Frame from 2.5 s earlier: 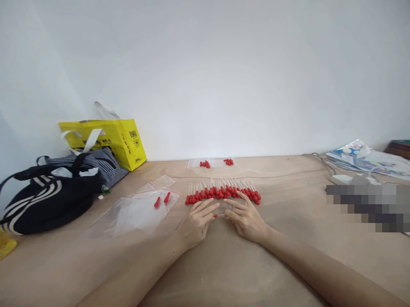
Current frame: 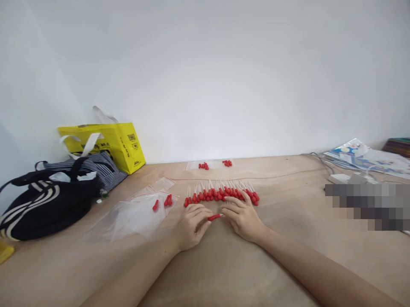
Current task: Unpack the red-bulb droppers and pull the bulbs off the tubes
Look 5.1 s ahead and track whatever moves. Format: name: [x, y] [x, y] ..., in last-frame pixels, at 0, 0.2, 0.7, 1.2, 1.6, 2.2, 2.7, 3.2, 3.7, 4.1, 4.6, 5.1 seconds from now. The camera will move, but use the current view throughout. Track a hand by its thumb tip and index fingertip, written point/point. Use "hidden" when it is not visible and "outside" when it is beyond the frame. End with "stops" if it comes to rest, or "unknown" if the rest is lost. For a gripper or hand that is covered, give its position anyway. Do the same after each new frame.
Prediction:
red dropper bulb: [213, 217] [215, 216] [215, 218] [216, 218] [205, 211] [171, 199] hidden hidden hidden hidden hidden hidden
clear dropper tube: [223, 215] [222, 214] [221, 218] [222, 218] [224, 213] [224, 204] hidden hidden hidden hidden hidden hidden
red dropper bulb: hidden hidden hidden hidden hidden hidden hidden [188, 199] [204, 208] [213, 213] [217, 213] [216, 217]
clear dropper tube: hidden hidden hidden hidden hidden hidden hidden hidden [217, 205] [224, 212] [222, 212] [222, 216]
left hand: [210, 221]/[215, 217] [216, 219]/[219, 213] [212, 216]/[219, 214] [207, 220]/[214, 221] [200, 213]/[205, 216] [179, 197]/[173, 199] [196, 202]/[194, 198] [193, 195]/[193, 195] [200, 211]/[202, 205] [209, 216]/[214, 212] [216, 214]/[221, 210] [211, 215]/[217, 218]
right hand: [225, 214]/[220, 214] [228, 213]/[221, 214] [228, 216]/[220, 217] [229, 217]/[222, 218] [235, 213]/[227, 213] [231, 209]/[222, 206] [221, 215]/[221, 215] [221, 214]/[223, 209] [231, 210]/[225, 200] [226, 212]/[222, 212] [228, 212]/[219, 209] [228, 215]/[220, 216]

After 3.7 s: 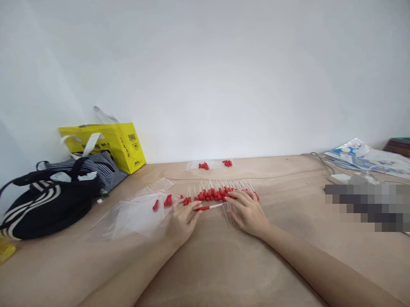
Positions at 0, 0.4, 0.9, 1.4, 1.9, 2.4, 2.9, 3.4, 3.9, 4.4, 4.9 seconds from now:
red dropper bulb: [204, 208] [212, 213] [216, 213] [216, 217] [215, 216] [199, 209] [167, 198] hidden hidden hidden hidden
clear dropper tube: [217, 206] [223, 212] [222, 212] [221, 216] [221, 215] [231, 207] [225, 204] hidden hidden hidden hidden
red dropper bulb: hidden hidden hidden hidden hidden hidden [185, 203] [183, 202] [181, 201] [204, 208] [224, 212]
clear dropper tube: hidden hidden hidden hidden hidden hidden hidden hidden hidden [218, 201] [233, 210]
left hand: [199, 211]/[201, 205] [209, 216]/[214, 212] [215, 214]/[220, 210] [210, 215]/[217, 218] [205, 217]/[215, 219] [196, 210]/[203, 210] [166, 198]/[168, 191] [185, 201]/[185, 199] [185, 203]/[182, 206] [198, 212]/[201, 212] [201, 216]/[200, 214]
right hand: [230, 210]/[225, 200] [225, 212]/[221, 212] [228, 212]/[219, 209] [228, 215]/[220, 216] [229, 215]/[220, 216] [236, 210]/[227, 209] [233, 209]/[222, 204] [231, 211]/[224, 213] [222, 216]/[219, 214] [230, 206]/[225, 193] [234, 200]/[234, 204]

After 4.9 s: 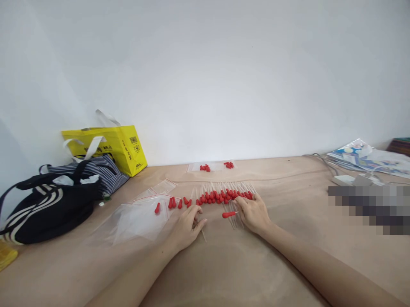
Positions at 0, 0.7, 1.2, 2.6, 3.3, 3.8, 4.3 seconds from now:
red dropper bulb: [227, 215] [217, 218] [218, 222] [220, 227] [218, 226] [216, 224] [176, 200]
clear dropper tube: [236, 212] [226, 217] [224, 221] [227, 224] [226, 223] [225, 221] [224, 203]
left hand: [204, 219]/[202, 217] [215, 224]/[220, 215] [214, 221]/[219, 222] [215, 227]/[219, 229] [214, 227]/[220, 229] [209, 225]/[216, 225] [182, 200]/[179, 198]
right hand: [237, 202]/[237, 207] [229, 214]/[226, 216] [229, 219]/[224, 219] [232, 222]/[228, 224] [234, 220]/[229, 222] [237, 216]/[231, 217] [231, 208]/[225, 205]

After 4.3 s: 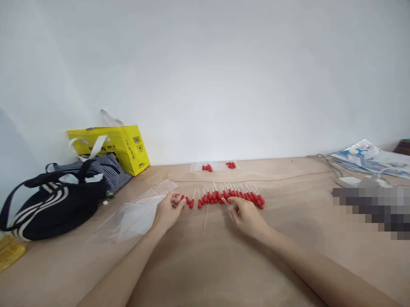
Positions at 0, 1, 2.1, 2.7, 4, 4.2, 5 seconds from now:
red dropper bulb: [192, 204] [192, 204] [204, 209] [215, 215] [193, 213] stops
clear dropper tube: [194, 194] hidden hidden [225, 213] [221, 209] [222, 206] hidden
left hand: [184, 199]/[182, 197] [192, 204]/[191, 201] [203, 210]/[204, 211] [215, 217]/[218, 214] [198, 213]/[191, 215] [201, 213]/[193, 216] [206, 199]/[202, 202]
right hand: [233, 208]/[227, 205] [231, 209]/[231, 210] [234, 214]/[230, 203] [232, 215]/[224, 214] [234, 216]/[221, 212] [229, 213]/[220, 214] [235, 211]/[231, 214]

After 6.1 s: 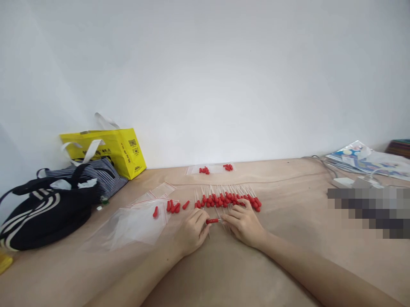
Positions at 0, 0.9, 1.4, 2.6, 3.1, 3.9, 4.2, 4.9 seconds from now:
red dropper bulb: [212, 221] [215, 226] [180, 207] hidden hidden hidden hidden hidden
clear dropper tube: [222, 221] [221, 226] [225, 210] hidden hidden hidden hidden hidden
red dropper bulb: hidden hidden [195, 208] [195, 208] [182, 201] [213, 225] [214, 224] [207, 220]
clear dropper tube: hidden hidden hidden hidden [191, 191] [221, 223] stops
left hand: [209, 224]/[211, 224] [209, 227]/[215, 231] [181, 209]/[185, 204] [197, 210]/[193, 213] [180, 203]/[179, 209] [212, 229]/[216, 222] [211, 224]/[218, 222] [200, 224]/[207, 227]
right hand: [225, 220]/[221, 219] [227, 225]/[223, 228] [235, 218]/[223, 212] [234, 215]/[231, 217] [240, 216]/[234, 214] [228, 224]/[218, 221] [226, 222]/[220, 223] [234, 219]/[231, 222]

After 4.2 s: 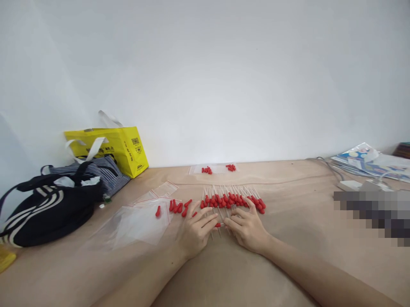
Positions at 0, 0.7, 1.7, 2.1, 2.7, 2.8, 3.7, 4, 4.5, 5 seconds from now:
red dropper bulb: [217, 225] [211, 221] [175, 204] hidden hidden hidden hidden hidden hidden hidden
clear dropper tube: [224, 224] [225, 223] [209, 221] [210, 220] [216, 210] [216, 215] hidden hidden hidden hidden
red dropper bulb: hidden hidden [202, 205] [202, 205] [202, 205] [202, 205] [202, 205] [204, 200] [204, 195] [209, 219]
clear dropper tube: hidden hidden hidden hidden [203, 194] [203, 194] [203, 194] [204, 190] [205, 188] [220, 216]
left hand: [215, 224]/[221, 223] [204, 224]/[210, 227] [184, 208]/[184, 210] [203, 226]/[206, 218] [195, 218]/[198, 211] [193, 219]/[198, 215] [200, 218]/[204, 216] [208, 200]/[205, 200] [204, 196]/[205, 194] [202, 221]/[202, 226]
right hand: [230, 223]/[224, 224] [238, 220]/[235, 223] [227, 217]/[222, 213] [227, 214]/[222, 209] [222, 215]/[215, 212] [221, 216]/[215, 217] [215, 228]/[217, 232] [241, 226]/[239, 231] [244, 221]/[242, 228] [234, 224]/[226, 211]

